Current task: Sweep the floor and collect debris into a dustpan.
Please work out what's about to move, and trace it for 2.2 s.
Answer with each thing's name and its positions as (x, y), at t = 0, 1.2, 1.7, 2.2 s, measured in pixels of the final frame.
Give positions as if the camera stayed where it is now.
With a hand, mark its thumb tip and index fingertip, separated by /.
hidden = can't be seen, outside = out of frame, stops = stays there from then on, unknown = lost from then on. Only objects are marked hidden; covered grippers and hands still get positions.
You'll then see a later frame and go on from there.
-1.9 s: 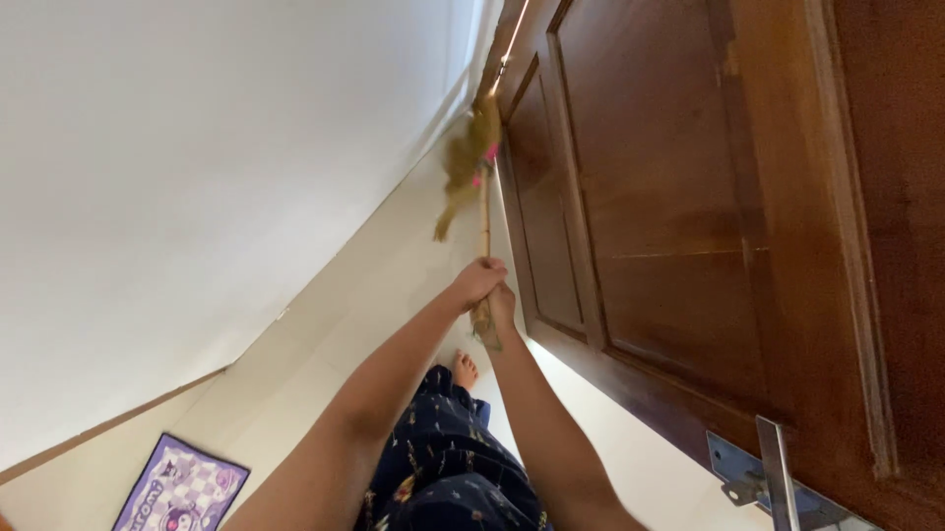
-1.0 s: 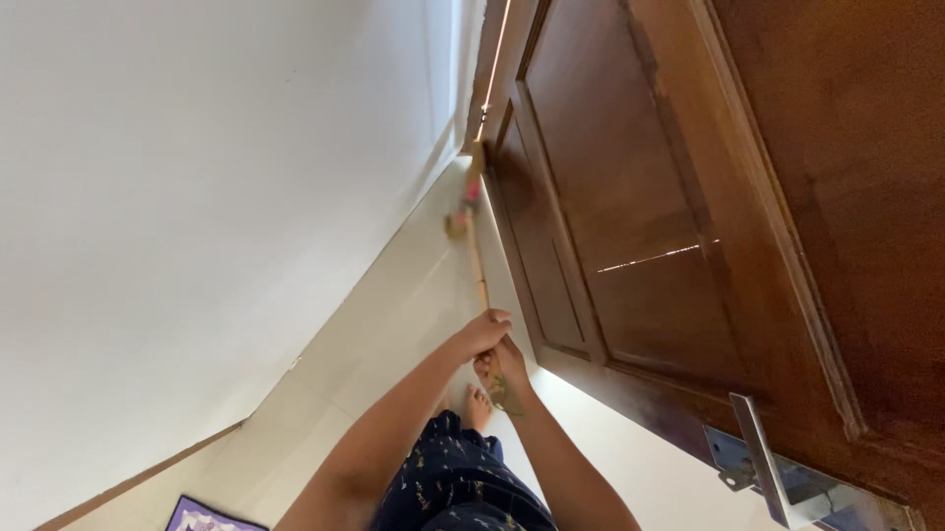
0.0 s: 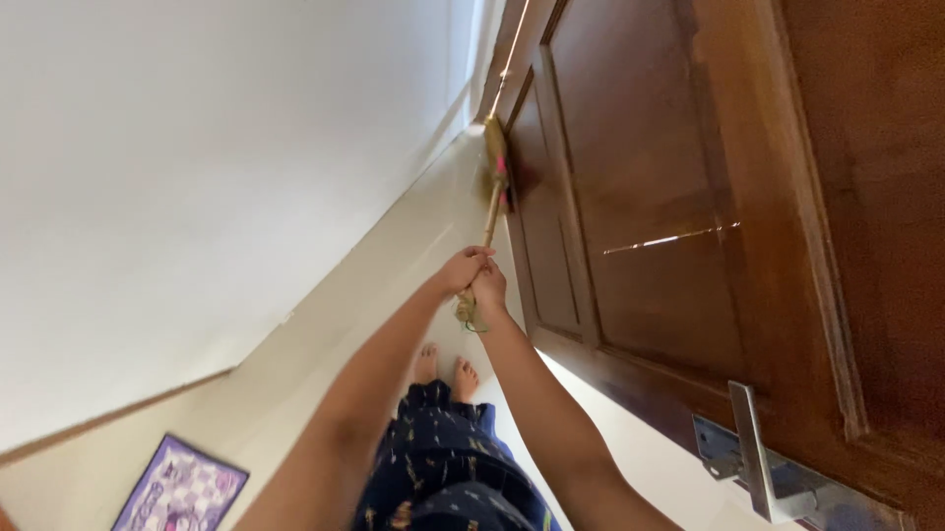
straw broom with bamboo handle: (495, 207) (498, 192) (514, 265) (506, 344)
brown wooden panel door: (701, 236) (701, 236) (701, 236) (796, 191)
left hand: (483, 253)/(489, 249) (506, 264)/(498, 251) (688, 384)/(672, 327) (790, 491)/(799, 420)
right hand: (474, 257)/(470, 254) (501, 241)/(495, 249) (609, 294)/(582, 287) (597, 377)/(595, 367)

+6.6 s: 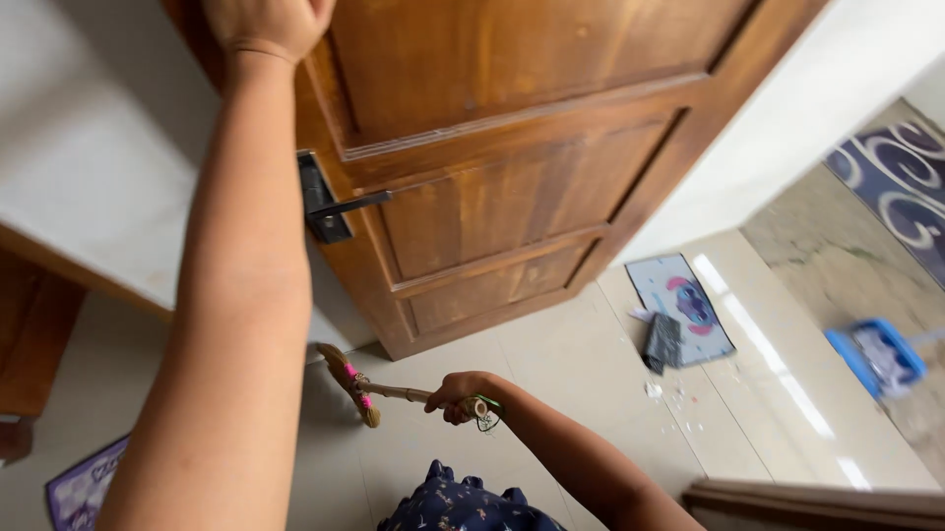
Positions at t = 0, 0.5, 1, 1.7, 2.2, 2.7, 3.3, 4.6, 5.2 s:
straw broom with bamboo handle: (387, 391) (440, 403) (449, 368) (609, 344) (659, 315) (637, 343) (705, 369) (658, 419) (682, 471)
right hand: (425, 410)/(440, 407) (476, 447)/(492, 455) (485, 389)/(496, 391) (647, 379)/(649, 385) (654, 392)/(650, 393) (632, 404)/(628, 406) (616, 414)/(634, 422) (589, 413)/(593, 414) (585, 449)/(601, 469)

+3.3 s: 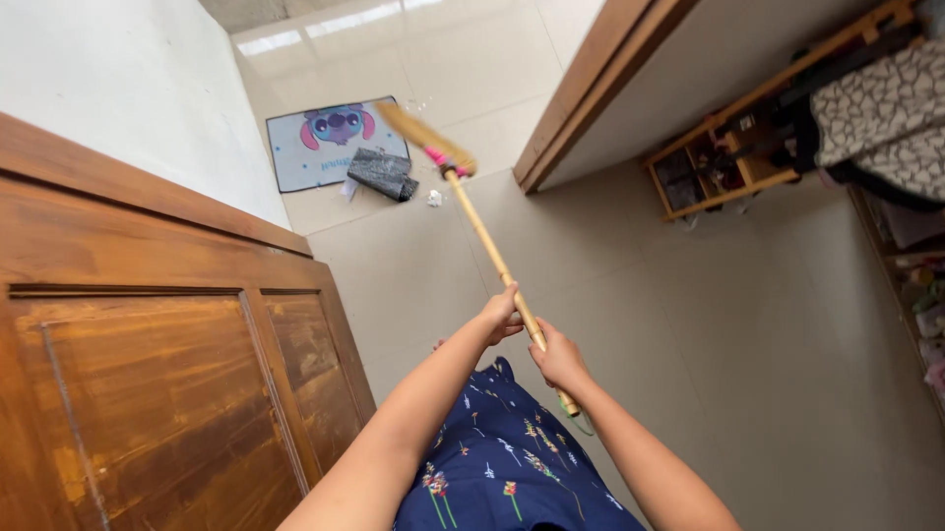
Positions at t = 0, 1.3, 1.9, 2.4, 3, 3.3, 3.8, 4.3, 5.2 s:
straw broom with bamboo handle: (470, 209) (508, 255) (561, 251) (451, 227) (629, 282) (566, 254) (551, 252) (618, 242) (545, 227)
black plastic bag: (382, 174) (382, 174) (382, 174) (408, 186) (310, 161) stops
left hand: (512, 285)/(519, 299) (515, 319)/(524, 327) (557, 336)/(565, 343) (504, 318)/(516, 324) (622, 360)/(627, 371) (570, 309)/(578, 318) (571, 376)/(582, 391) (595, 310)/(596, 322) (570, 372)/(572, 368)
right hand: (531, 345)/(533, 318) (509, 337)/(506, 327) (552, 362)/(564, 339) (527, 339)/(521, 315) (613, 372)/(617, 356) (566, 328)/(571, 324) (578, 406)/(586, 374) (593, 315)/(589, 305) (571, 401)/(572, 378)

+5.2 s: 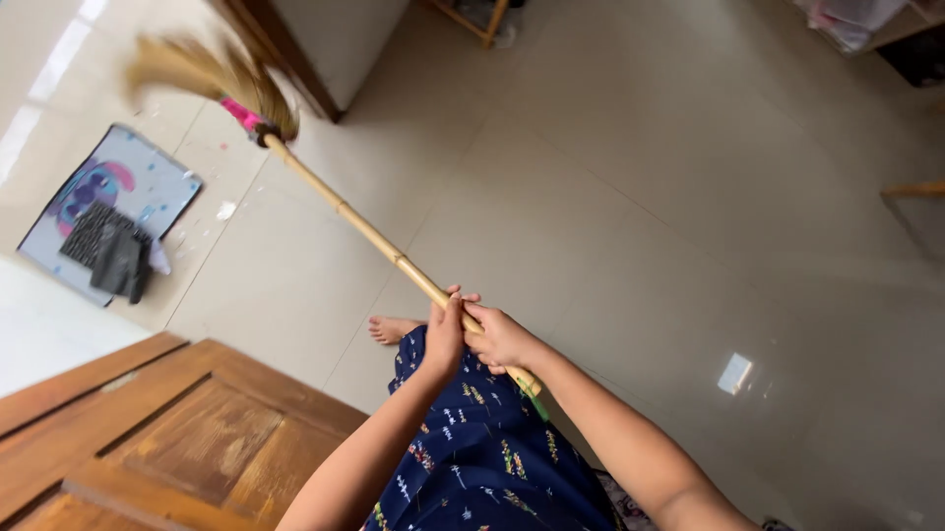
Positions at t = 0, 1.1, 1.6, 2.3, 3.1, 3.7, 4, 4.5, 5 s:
straw broom with bamboo handle: (313, 180) (475, 202) (469, 287) (166, 217) outside outside outside outside outside
left hand: (455, 297)/(460, 287) (556, 326)/(563, 333) (491, 335)/(488, 344) (322, 251)/(340, 243) (68, 127)/(103, 125) outside outside outside outside
right hand: (464, 331)/(456, 305) (558, 374)/(562, 339) (468, 359)/(472, 376) (330, 318)/(319, 306) (33, 160)/(45, 167) outside outside outside outside

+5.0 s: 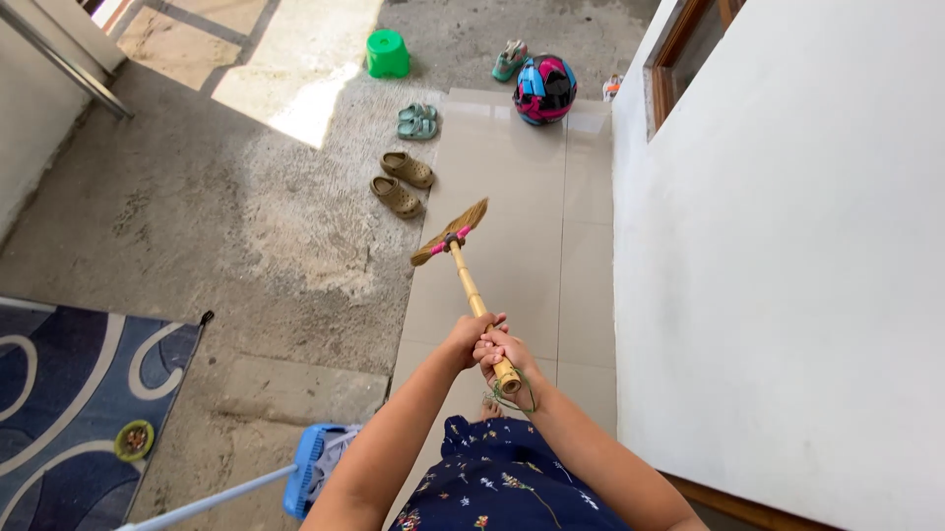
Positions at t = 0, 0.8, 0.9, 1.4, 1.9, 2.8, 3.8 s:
straw broom with bamboo handle: (462, 268) (469, 121) (473, 120) (483, 77) (474, 22) (538, 172) (569, 180)
left hand: (493, 314)/(502, 316) (470, 183)/(479, 196) (471, 180)/(479, 194) (479, 136)/(482, 148) (471, 69)/(476, 74) (473, 172)/(461, 178) (525, 206)/(513, 212)
right hand: (485, 328)/(490, 334) (449, 178)/(451, 184) (451, 173)/(452, 179) (461, 122)/(465, 124) (461, 59)/(464, 61) (475, 113)/(482, 127) (525, 166)/(522, 168)

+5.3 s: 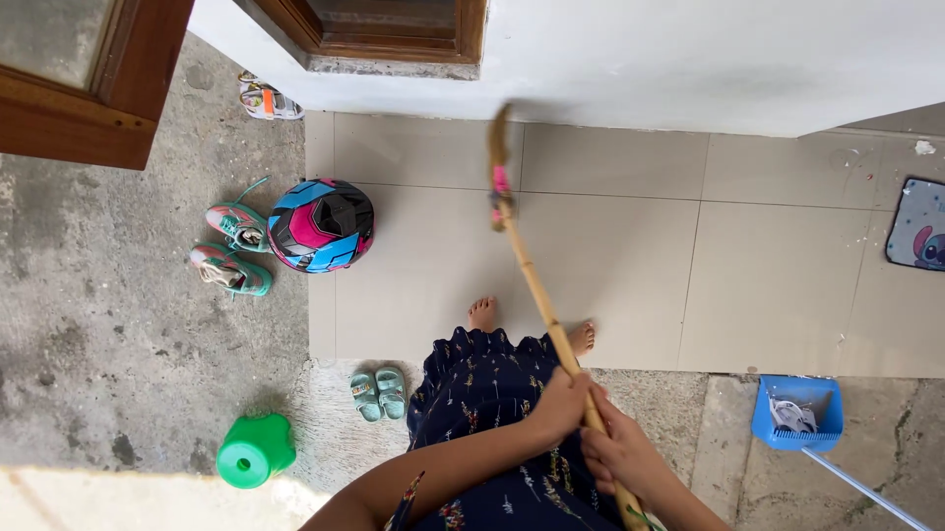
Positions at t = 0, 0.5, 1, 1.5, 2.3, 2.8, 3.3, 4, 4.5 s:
straw broom with bamboo handle: (521, 254) (432, 181) (762, 273) (586, 335) (836, 348) (682, 463) (809, 364) (903, 439) outside
left hand: (584, 373)/(584, 376) (475, 239)/(483, 247) (692, 350)/(683, 365) (625, 410)/(629, 421) (770, 415)/(765, 430) (655, 517)/(648, 513) (756, 369)/(744, 365) (827, 443)/(802, 440) (871, 349)/(853, 348)
right hand: (579, 433)/(581, 385) (487, 263)/(477, 251) (683, 366)/(693, 348) (676, 453)/(655, 425) (801, 443)/(804, 433) (661, 504)/(645, 496) (806, 364)/(809, 368) (885, 435)/(874, 435) (943, 350)/(939, 355)

